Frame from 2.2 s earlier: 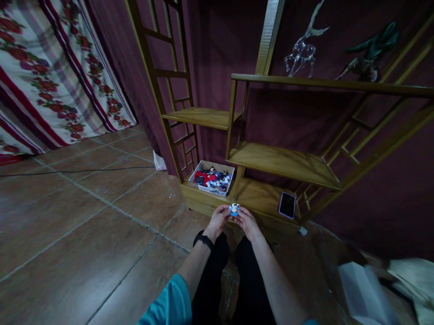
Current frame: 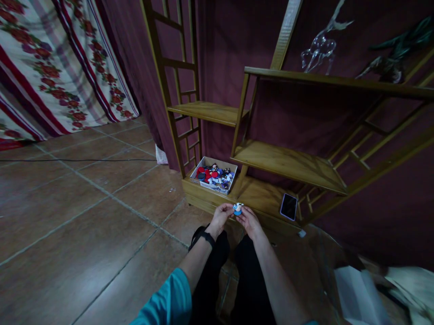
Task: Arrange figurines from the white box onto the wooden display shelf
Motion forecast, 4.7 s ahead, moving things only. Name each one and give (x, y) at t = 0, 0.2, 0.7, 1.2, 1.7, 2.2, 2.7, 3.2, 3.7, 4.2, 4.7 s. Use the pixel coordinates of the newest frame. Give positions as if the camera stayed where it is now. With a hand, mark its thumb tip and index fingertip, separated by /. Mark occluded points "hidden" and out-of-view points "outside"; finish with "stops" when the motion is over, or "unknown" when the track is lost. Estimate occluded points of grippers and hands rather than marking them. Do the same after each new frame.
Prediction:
left hand: (236, 210)/(234, 208) (235, 209)/(233, 208) (238, 210)/(236, 207) (237, 220)/(239, 204) (237, 221)/(244, 208) (236, 223)/(247, 211) (234, 219)/(237, 208) (235, 212)/(234, 210) (234, 210)/(232, 209) stops

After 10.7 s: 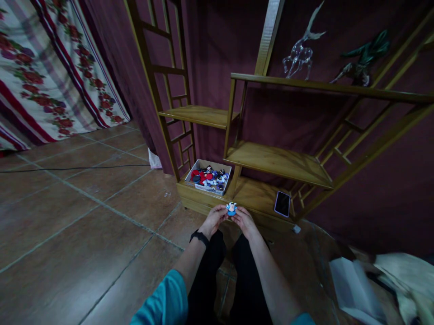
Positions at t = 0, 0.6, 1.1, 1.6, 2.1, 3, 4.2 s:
left hand: (228, 210)/(227, 209) (227, 209)/(227, 209) (231, 212)/(229, 208) (232, 214)/(231, 208) (231, 216)/(232, 211) (230, 220)/(235, 209) (229, 210)/(229, 210)

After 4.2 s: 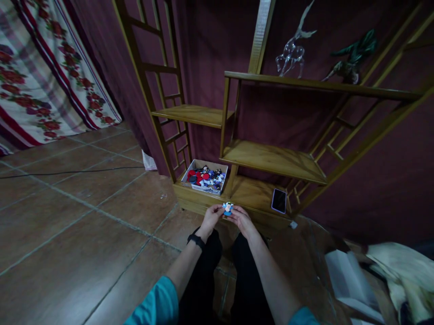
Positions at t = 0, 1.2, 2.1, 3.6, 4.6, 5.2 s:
small blue and white figurine: (228, 209) (229, 208) (265, 183) (317, 167) stops
left hand: (227, 209)/(227, 209) (229, 213)/(228, 209) (269, 191)/(267, 184) (318, 175)/(316, 166) (317, 177)/(318, 165) (318, 177)/(319, 164)
right hand: (232, 211)/(232, 208) (234, 209)/(232, 207) (272, 185)/(269, 182) (305, 206)/(302, 202) (262, 221)/(258, 217) (262, 225)/(254, 219)

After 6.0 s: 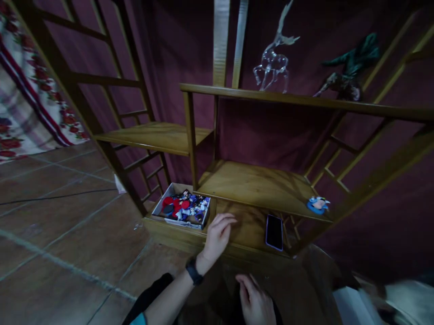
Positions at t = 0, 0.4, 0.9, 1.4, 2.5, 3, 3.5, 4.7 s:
round blue figurine base: hidden hidden hidden hidden hidden hidden (167, 206) (145, 202)
left hand: (229, 224)/(237, 221) (165, 212)/(161, 208) (148, 212)/(143, 209) (137, 211)/(132, 209) (128, 212)/(124, 210) (132, 211)/(128, 208) (137, 209)/(134, 206) (144, 204)/(143, 203)
right hand: (245, 287)/(236, 281) (215, 252)/(208, 249) (188, 212)/(183, 210) (173, 208)/(169, 204) (161, 212)/(164, 210) (166, 214)/(169, 211) (169, 208)/(170, 206) (178, 218)/(173, 215)

